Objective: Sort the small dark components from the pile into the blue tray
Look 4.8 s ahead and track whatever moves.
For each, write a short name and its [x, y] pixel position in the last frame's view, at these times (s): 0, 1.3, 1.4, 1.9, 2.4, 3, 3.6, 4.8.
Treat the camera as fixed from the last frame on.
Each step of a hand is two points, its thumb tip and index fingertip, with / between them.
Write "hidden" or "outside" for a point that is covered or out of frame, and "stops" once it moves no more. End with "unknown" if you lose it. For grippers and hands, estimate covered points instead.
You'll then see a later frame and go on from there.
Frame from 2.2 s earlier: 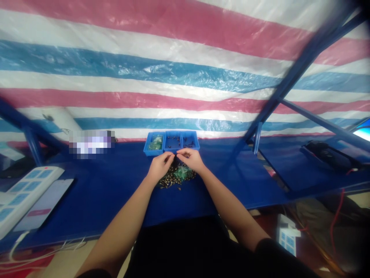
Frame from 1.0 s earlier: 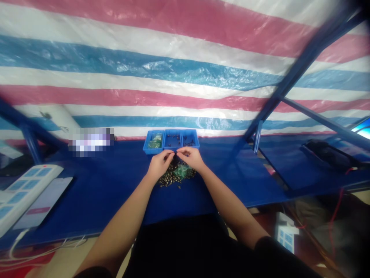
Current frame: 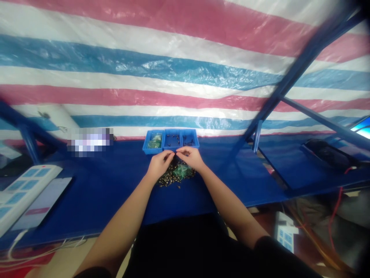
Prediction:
right hand: [178, 154]/[177, 152] [179, 165]/[178, 165] [180, 163]/[178, 163] [179, 162]/[176, 162] [179, 162]/[178, 162] [178, 164]/[176, 161] [177, 154]/[176, 152] [176, 165]/[174, 164]

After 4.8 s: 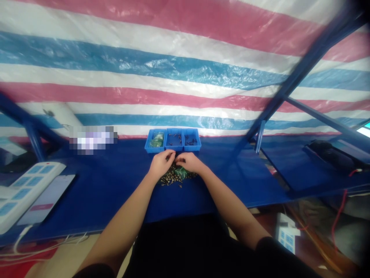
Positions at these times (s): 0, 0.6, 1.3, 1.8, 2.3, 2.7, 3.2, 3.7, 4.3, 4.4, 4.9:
right hand: [178, 164]/[176, 163] [178, 156]/[178, 149] [184, 151]/[184, 147] [179, 152]/[179, 147] [177, 154]/[176, 150] stops

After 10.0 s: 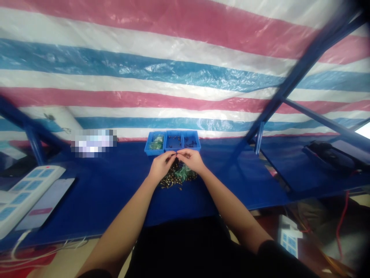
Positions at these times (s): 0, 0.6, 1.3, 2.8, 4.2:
right hand: [178, 156]/[177, 153] [178, 157]/[177, 154] [178, 157]/[177, 154] [186, 158]/[183, 154] [180, 157]/[177, 154]

